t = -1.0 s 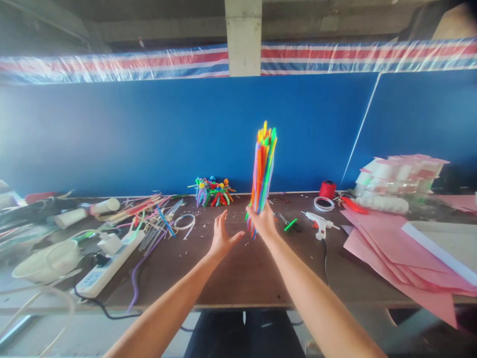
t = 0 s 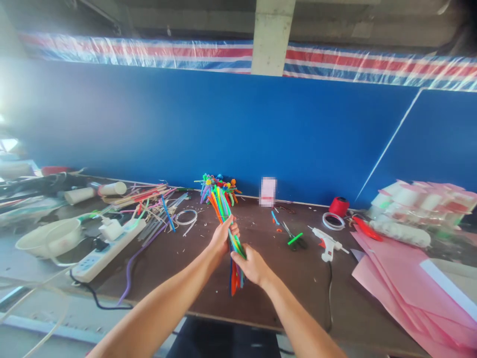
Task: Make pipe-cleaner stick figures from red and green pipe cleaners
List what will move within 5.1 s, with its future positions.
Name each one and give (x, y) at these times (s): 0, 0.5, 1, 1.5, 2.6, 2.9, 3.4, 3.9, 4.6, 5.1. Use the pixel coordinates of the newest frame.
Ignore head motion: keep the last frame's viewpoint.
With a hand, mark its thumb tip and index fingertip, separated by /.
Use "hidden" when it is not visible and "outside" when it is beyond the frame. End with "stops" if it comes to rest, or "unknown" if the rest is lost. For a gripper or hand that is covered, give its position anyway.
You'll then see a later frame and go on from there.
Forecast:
bundle of multicolored pipe cleaners: (230, 232) (236, 231) (239, 238) (238, 239) (239, 237) (239, 237) (233, 235) (201, 213) (190, 202) (190, 202)
green pipe cleaner: hidden hidden hidden hidden (242, 229) (283, 222) (284, 214) (281, 218) (265, 226) (255, 234)
green pipe cleaner: hidden hidden hidden hidden (244, 231) (273, 220) (287, 212) (281, 217) (265, 223) (255, 234)
left hand: (234, 215)/(235, 219) (228, 207)/(235, 209) (238, 217)/(242, 213) (236, 228)/(244, 212) (240, 219)/(239, 216) (237, 217)/(237, 217) (233, 213)/(233, 211) (195, 203)/(191, 204) (239, 210)/(240, 207) (251, 216)/(255, 219)
right hand: (234, 254)/(235, 251) (243, 246)/(245, 243) (244, 231)/(244, 230) (242, 234)/(243, 238) (245, 240)/(250, 244) (275, 229)/(277, 239) (291, 209)/(291, 209) (284, 212)/(282, 211) (266, 218)/(261, 219) (251, 227)/(252, 242)

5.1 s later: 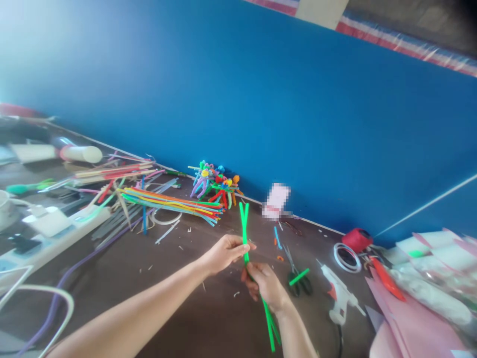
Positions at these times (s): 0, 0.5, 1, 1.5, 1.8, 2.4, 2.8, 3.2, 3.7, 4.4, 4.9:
green pipe cleaner: (252, 273) (243, 253) (253, 222) (266, 250) (264, 246) (257, 254) (245, 257) (239, 256) (234, 251) (242, 255) (243, 255)
green pipe cleaner: (252, 273) (243, 253) (251, 229) (259, 247) (263, 247) (255, 251) (251, 248) (259, 237) (267, 247) (251, 253) (251, 256)
left hand: (252, 246)/(256, 250) (220, 213)/(222, 216) (218, 220)/(221, 219) (232, 232)/(236, 232) (231, 231)/(233, 232) (248, 247)/(252, 246) (241, 238)/(241, 237) (241, 239)/(242, 241) (243, 244)/(250, 242) (249, 253)/(246, 249) (248, 250)/(245, 253)
right hand: (248, 261)/(244, 279) (250, 265)/(250, 280) (304, 248)/(292, 243) (265, 252)/(265, 242) (257, 256)/(261, 239) (256, 255)/(250, 246) (257, 258)/(258, 241) (265, 259)/(264, 245) (262, 255)/(266, 240) (255, 254)/(254, 258) (251, 256)/(252, 264)

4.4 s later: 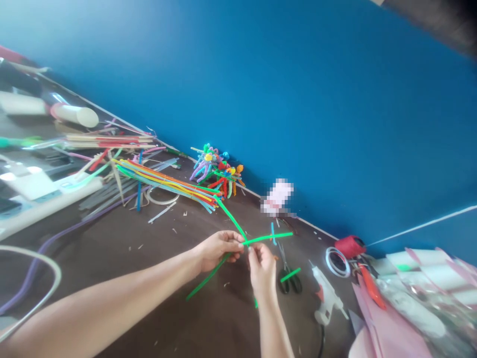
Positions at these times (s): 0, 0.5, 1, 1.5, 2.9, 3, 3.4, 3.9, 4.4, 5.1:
green pipe cleaner: (238, 247) (239, 247) (238, 248) (238, 252) (238, 258) (238, 258) (238, 258) (239, 256) (239, 255) (242, 263)
green pipe cleaner: (247, 246) (247, 249) (247, 250) (246, 259) (248, 269) (248, 269) (248, 268) (246, 265) (245, 262) (242, 263)
left hand: (246, 247)/(243, 242) (246, 243)/(241, 245) (245, 245)/(240, 247) (247, 252)/(242, 252) (242, 260)/(243, 261) (242, 259)/(243, 261) (243, 259)/(242, 261) (242, 257)/(243, 258) (241, 254)/(240, 255) (240, 265)/(239, 265)
right hand: (251, 247)/(249, 251) (247, 249)/(247, 257) (247, 252)/(247, 259) (246, 249)/(245, 259) (248, 253)/(248, 261) (248, 253)/(248, 262) (247, 252)/(248, 263) (247, 253)/(246, 262) (244, 256)/(243, 249) (241, 266)/(246, 265)

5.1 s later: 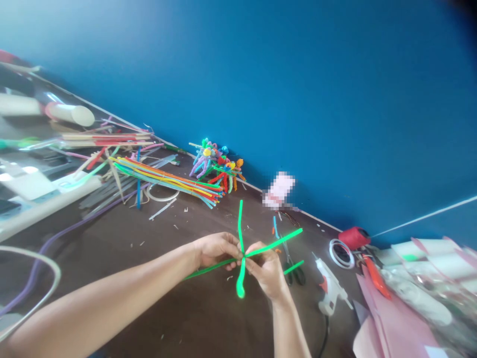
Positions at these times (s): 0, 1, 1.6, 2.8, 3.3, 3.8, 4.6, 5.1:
green pipe cleaner: (244, 257) (248, 248) (249, 250) (246, 248) (247, 248) (244, 248) (244, 246) (248, 242)
green pipe cleaner: (244, 257) (248, 248) (249, 250) (246, 248) (247, 248) (244, 248) (244, 246) (248, 242)
left hand: (242, 259)/(241, 258) (251, 250)/(248, 253) (247, 251)/(249, 255) (244, 250)/(243, 256) (244, 249)/(246, 251) (240, 250)/(242, 253) (238, 248)/(246, 247) (244, 246)/(249, 237)
right hand: (243, 260)/(247, 258) (252, 252)/(251, 244) (255, 251)/(253, 254) (250, 251)/(248, 254) (249, 251)/(247, 251) (247, 253)/(245, 256) (248, 250)/(242, 247) (254, 245)/(246, 242)

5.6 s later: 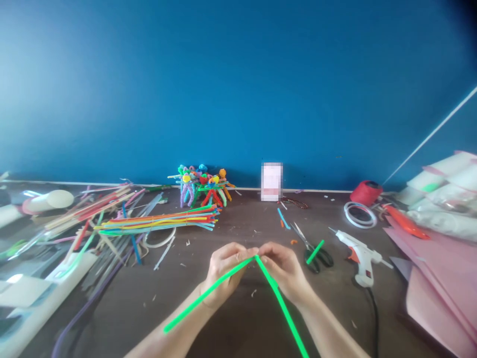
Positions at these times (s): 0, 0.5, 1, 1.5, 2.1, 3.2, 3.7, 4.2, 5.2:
green pipe cleaner: (255, 257) (256, 254) (257, 251) (256, 250) (253, 247) (258, 244) (257, 248) (250, 248) (244, 253)
green pipe cleaner: (257, 258) (259, 254) (259, 251) (258, 250) (256, 247) (259, 244) (260, 250) (252, 251) (247, 253)
left hand: (246, 261)/(258, 251) (249, 260)/(258, 246) (248, 260)/(257, 249) (249, 256)/(256, 249) (249, 247)/(252, 242) (240, 233)/(255, 238) (258, 263)/(264, 253) (245, 251)/(252, 234) (260, 272)/(258, 247)
right hand: (260, 257)/(257, 260) (269, 259)/(258, 252) (267, 259)/(253, 258) (265, 259)/(253, 254) (262, 256)/(258, 262) (267, 251)/(259, 239) (268, 255)/(255, 241) (255, 282)/(260, 262) (245, 281)/(240, 252)

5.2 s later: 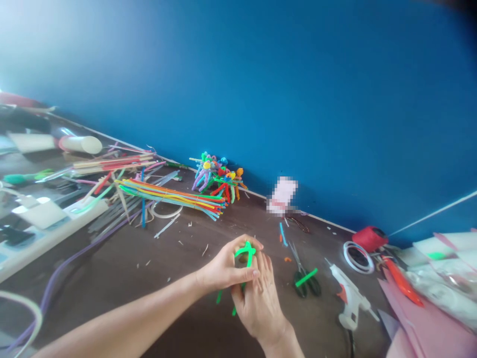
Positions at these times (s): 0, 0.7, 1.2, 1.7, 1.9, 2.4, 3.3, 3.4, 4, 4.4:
green pipe cleaner: (247, 252) (241, 253) (249, 264) (250, 260) (250, 257) (254, 257) (256, 261) (256, 259) stops
green pipe cleaner: (249, 252) (244, 253) (251, 264) (251, 260) (252, 257) (255, 257) (258, 260) (258, 258) stops
left hand: (259, 273)/(262, 250) (253, 261)/(250, 256) (253, 273)/(250, 271) (250, 269)/(257, 255) (253, 266)/(255, 256) (254, 265)/(255, 264) (258, 255)/(250, 268) (259, 256)/(250, 269) (257, 250)/(252, 265) (256, 251)/(252, 265)
right hand: (238, 278)/(243, 249) (258, 271)/(262, 257) (258, 271)/(253, 260) (259, 264)/(253, 256) (263, 259)/(259, 252) (257, 263)/(259, 247) (260, 259)/(261, 251) (260, 258)/(261, 247) (257, 261)/(259, 241) (257, 261)/(260, 241)

